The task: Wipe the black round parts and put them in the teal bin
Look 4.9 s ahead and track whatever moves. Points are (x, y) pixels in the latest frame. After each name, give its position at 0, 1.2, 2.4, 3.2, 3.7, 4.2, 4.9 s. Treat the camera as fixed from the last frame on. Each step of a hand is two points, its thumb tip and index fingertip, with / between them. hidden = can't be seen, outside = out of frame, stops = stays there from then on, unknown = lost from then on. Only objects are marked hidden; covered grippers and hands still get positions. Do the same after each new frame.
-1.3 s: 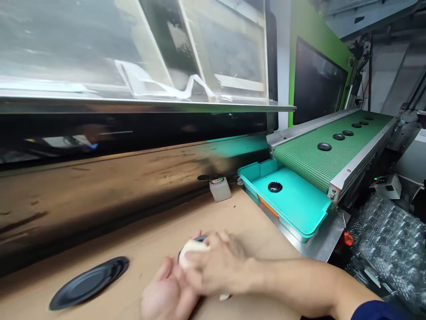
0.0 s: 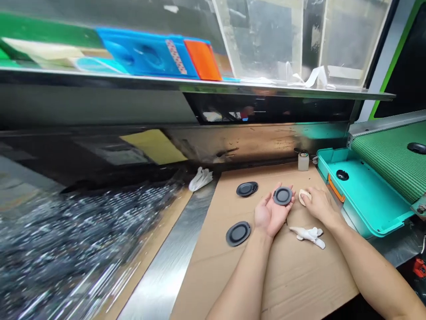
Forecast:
black round plastic part: (283, 196) (282, 198) (235, 239) (237, 241) hidden hidden (228, 245)
black round plastic part: (417, 148) (417, 148) (417, 148) (417, 148) (417, 148) (374, 151) (278, 201)
cream wiping pad: (304, 196) (306, 198) (301, 201) (295, 202) hidden hidden (287, 196)
left hand: (273, 193)/(282, 184) (289, 194)/(275, 182) (230, 214)/(225, 228) (241, 241)/(237, 229) (399, 151)/(385, 143) (375, 154)/(366, 148) (272, 192)/(283, 190)
right hand: (304, 193)/(305, 190) (311, 188)/(310, 185) (297, 206)/(301, 199) (295, 206)/(298, 200) unknown

